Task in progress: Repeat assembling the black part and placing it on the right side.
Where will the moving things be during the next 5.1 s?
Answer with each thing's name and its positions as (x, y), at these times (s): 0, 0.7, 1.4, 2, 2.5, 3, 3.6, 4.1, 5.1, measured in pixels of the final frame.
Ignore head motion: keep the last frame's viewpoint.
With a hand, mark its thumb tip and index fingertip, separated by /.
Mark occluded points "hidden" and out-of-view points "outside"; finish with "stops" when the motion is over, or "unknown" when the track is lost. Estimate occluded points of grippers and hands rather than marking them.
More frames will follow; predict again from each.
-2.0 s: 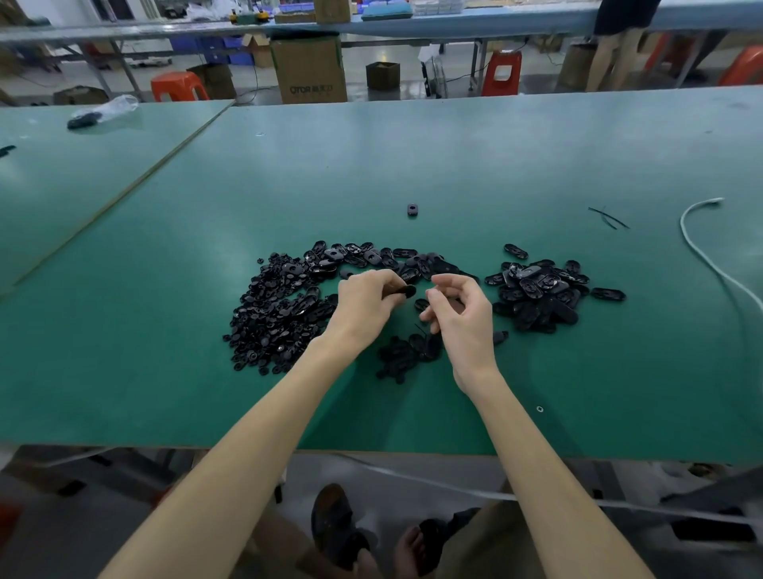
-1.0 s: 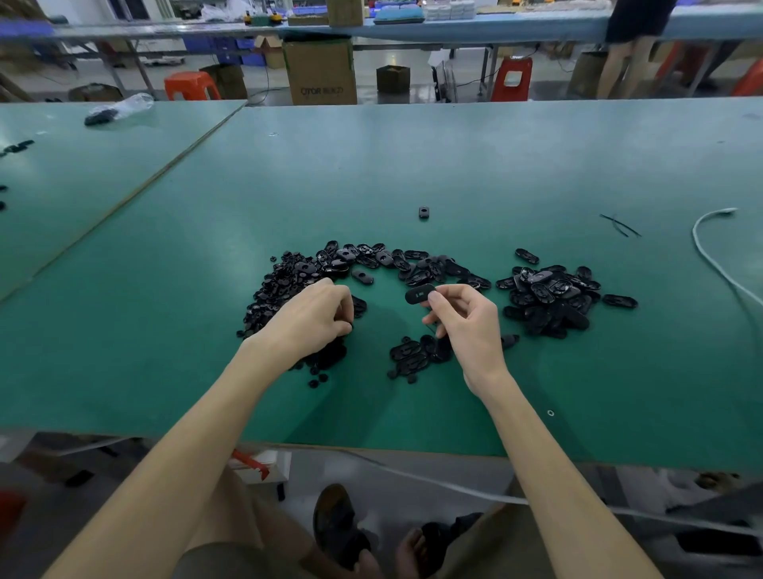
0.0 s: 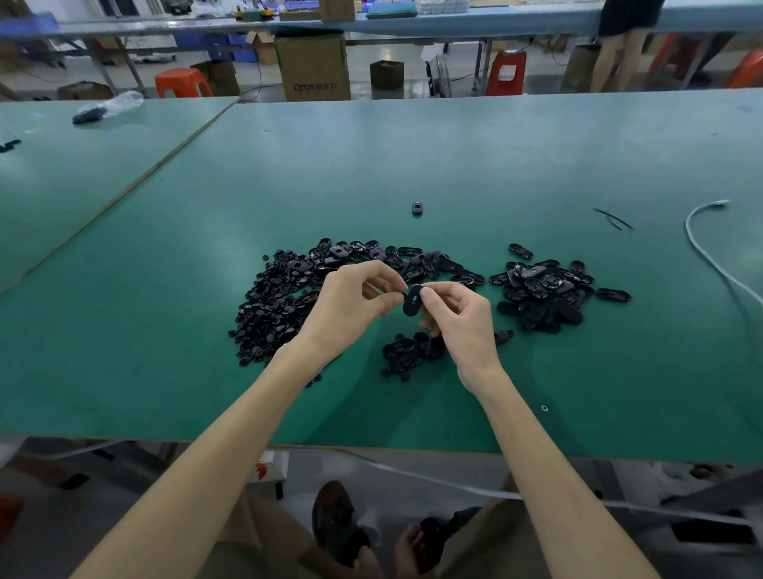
left hand: (398, 299)/(402, 293) (403, 296)/(403, 301) (408, 304)/(411, 302) (404, 312)/(413, 302) (410, 306)/(405, 292) (405, 307)/(406, 296) (410, 307)/(411, 295) (410, 302)/(415, 302) (407, 308)/(406, 305)

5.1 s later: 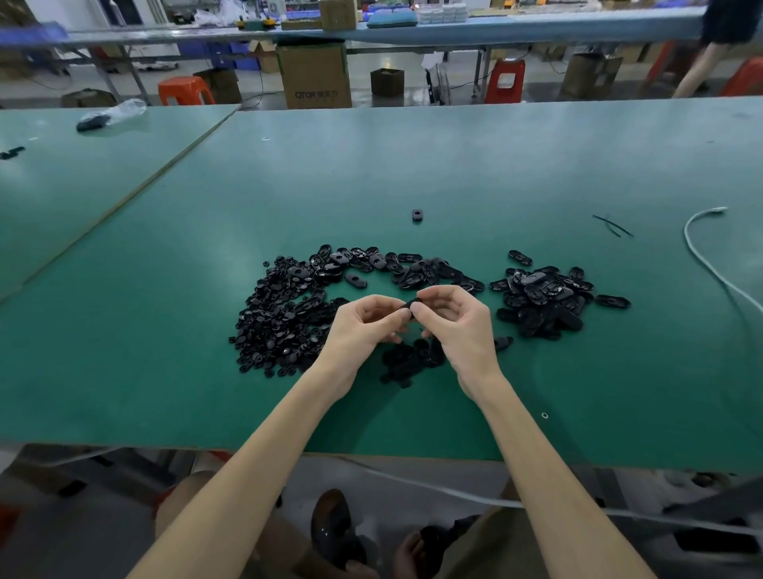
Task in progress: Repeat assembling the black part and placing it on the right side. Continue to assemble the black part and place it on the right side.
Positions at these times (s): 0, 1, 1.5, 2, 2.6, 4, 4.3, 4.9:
black oval plastic shell: (410, 308) (409, 310) (413, 293) (525, 261) hidden hidden hidden hidden
left hand: (407, 315)/(406, 312) (404, 317)/(409, 320) (405, 298)/(405, 299) (523, 267)/(520, 261) (459, 299)/(455, 287) (329, 326)/(321, 325) (373, 306)/(364, 303) (387, 302)/(381, 304)
right hand: (412, 306)/(418, 296) (410, 310)/(416, 304) (421, 303)/(424, 289) (443, 302)/(430, 294) (438, 322)/(432, 327) (430, 304)/(426, 295) (427, 302)/(422, 294) (424, 303)/(421, 293)

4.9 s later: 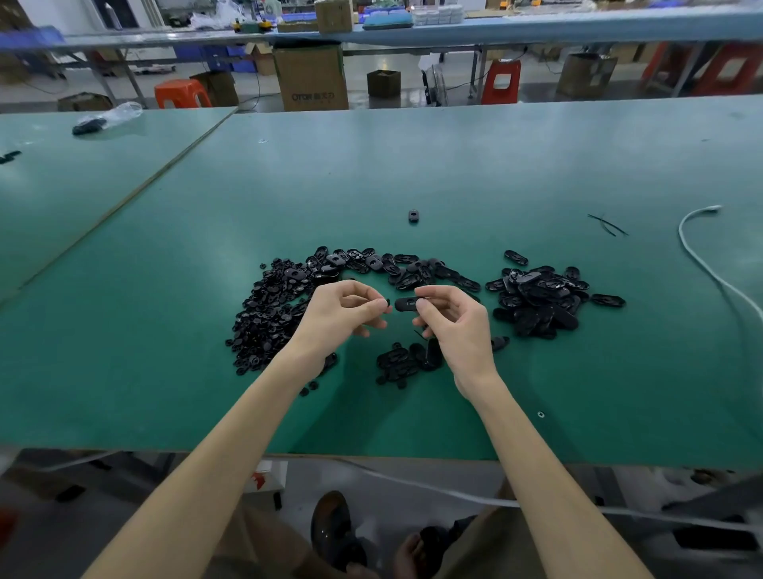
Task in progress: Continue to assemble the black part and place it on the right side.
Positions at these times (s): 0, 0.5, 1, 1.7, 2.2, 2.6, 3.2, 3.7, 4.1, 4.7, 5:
black oval plastic shell: (408, 304) (408, 294) (405, 294) (402, 296) (398, 294) (409, 309) (381, 301) (401, 314) stops
left hand: (383, 304)/(378, 305) (403, 304)/(405, 310) (403, 298)/(406, 304) (399, 297)/(400, 306) (394, 298)/(397, 299) (407, 311)/(407, 317) (377, 294)/(383, 298) (397, 313)/(404, 296) stops
right hand: (420, 304)/(417, 294) (411, 308)/(420, 295) (409, 313)/(413, 293) (406, 315)/(409, 296) (400, 314)/(406, 300) (413, 301)/(412, 298) (395, 312)/(403, 312) (409, 306)/(409, 297) (411, 307)/(412, 298) (404, 315)/(405, 306) (407, 310)/(409, 301)

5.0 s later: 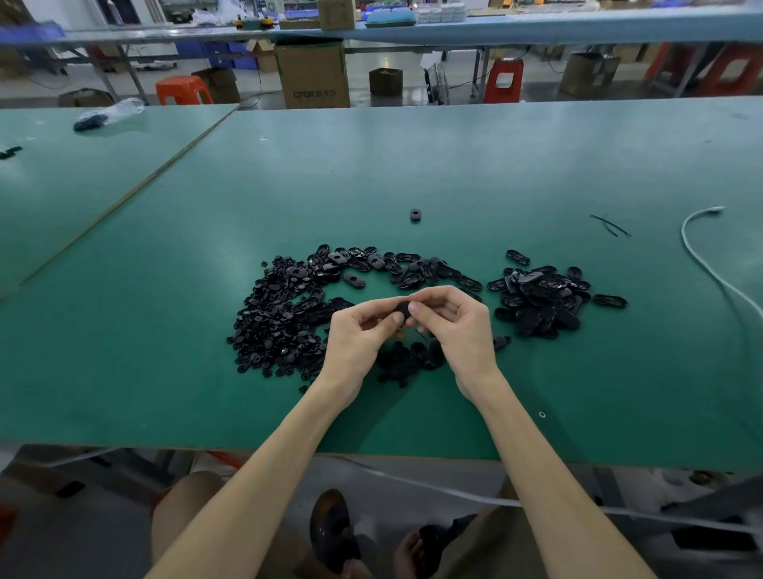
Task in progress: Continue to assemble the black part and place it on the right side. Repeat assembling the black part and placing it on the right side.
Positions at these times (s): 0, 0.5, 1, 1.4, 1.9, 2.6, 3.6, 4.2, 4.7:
black oval plastic shell: (403, 310) (413, 286) hidden hidden hidden hidden hidden hidden hidden
black oval plastic shell: hidden hidden hidden hidden (451, 269) (412, 307) (410, 297) stops
left hand: (400, 317)/(408, 301) (407, 295)/(413, 283) (505, 257)/(509, 246) (462, 308)/(463, 297) (451, 259)/(445, 264) (351, 320)/(352, 313) (387, 297)/(383, 294) (403, 294)/(395, 293) (408, 294)/(405, 292)
right hand: (410, 309)/(412, 300) (423, 298)/(422, 287) (425, 313)/(411, 302) (422, 319)/(412, 329) (422, 308)/(412, 311) (422, 303)/(419, 294) (418, 305)/(422, 300) (411, 306)/(415, 307) (411, 307)/(414, 308)

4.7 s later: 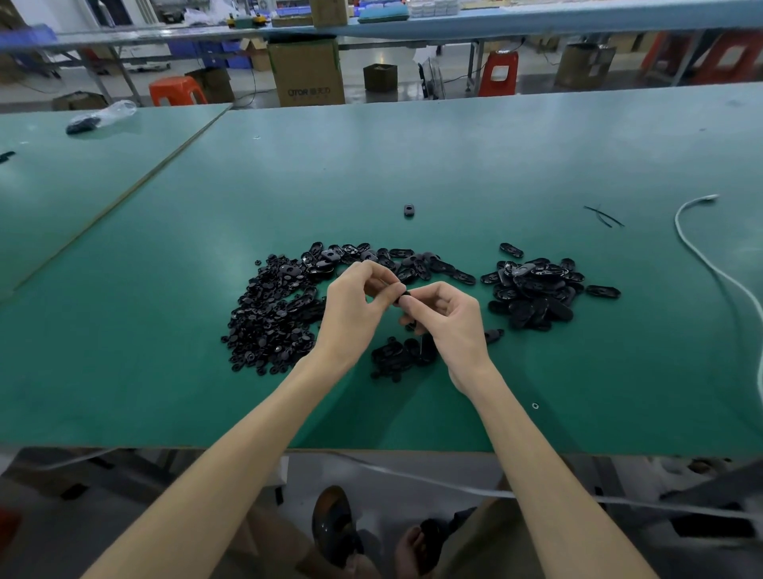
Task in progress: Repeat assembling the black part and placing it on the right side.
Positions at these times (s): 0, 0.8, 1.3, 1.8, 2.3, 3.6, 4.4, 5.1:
black oval plastic shell: (403, 296) (401, 297) (399, 301) (396, 301) (398, 302) (397, 304) (402, 304) (479, 252)
left hand: (400, 289)/(397, 287) (399, 294)/(395, 297) (393, 305)/(395, 299) (383, 304)/(395, 296) (388, 309)/(396, 299) (395, 310)/(393, 305) (395, 314)/(394, 307) (468, 258)/(468, 248)

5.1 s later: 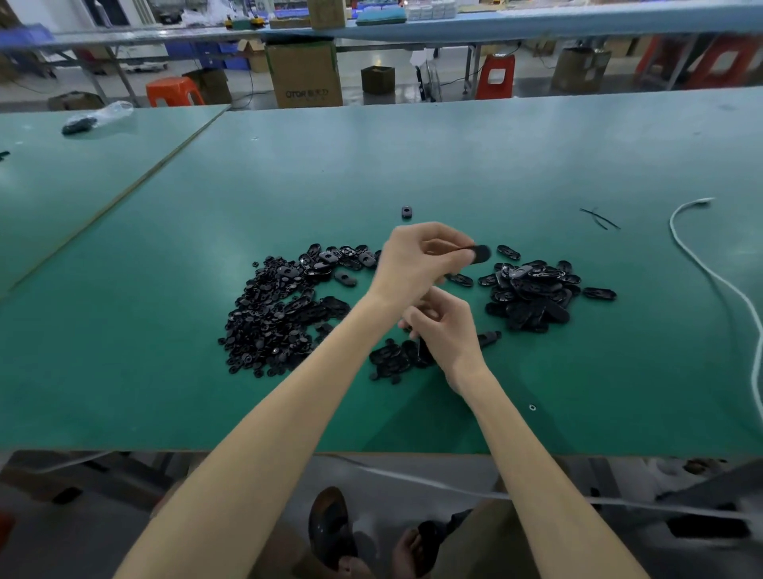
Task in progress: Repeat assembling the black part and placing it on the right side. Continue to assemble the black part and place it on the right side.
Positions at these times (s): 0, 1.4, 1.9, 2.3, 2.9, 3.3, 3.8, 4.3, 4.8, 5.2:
left hand: (464, 260)/(465, 251) (396, 307)/(389, 298) (334, 307)/(337, 303) (350, 323)/(346, 322) (357, 300)/(349, 300) (380, 295)/(377, 297) (387, 296)/(382, 300) (373, 290)/(373, 291) (387, 298)/(380, 295) (382, 296)/(377, 296)
right hand: (405, 311)/(399, 306) (417, 288)/(410, 297) (410, 302)/(411, 292) (408, 302)/(408, 294) stops

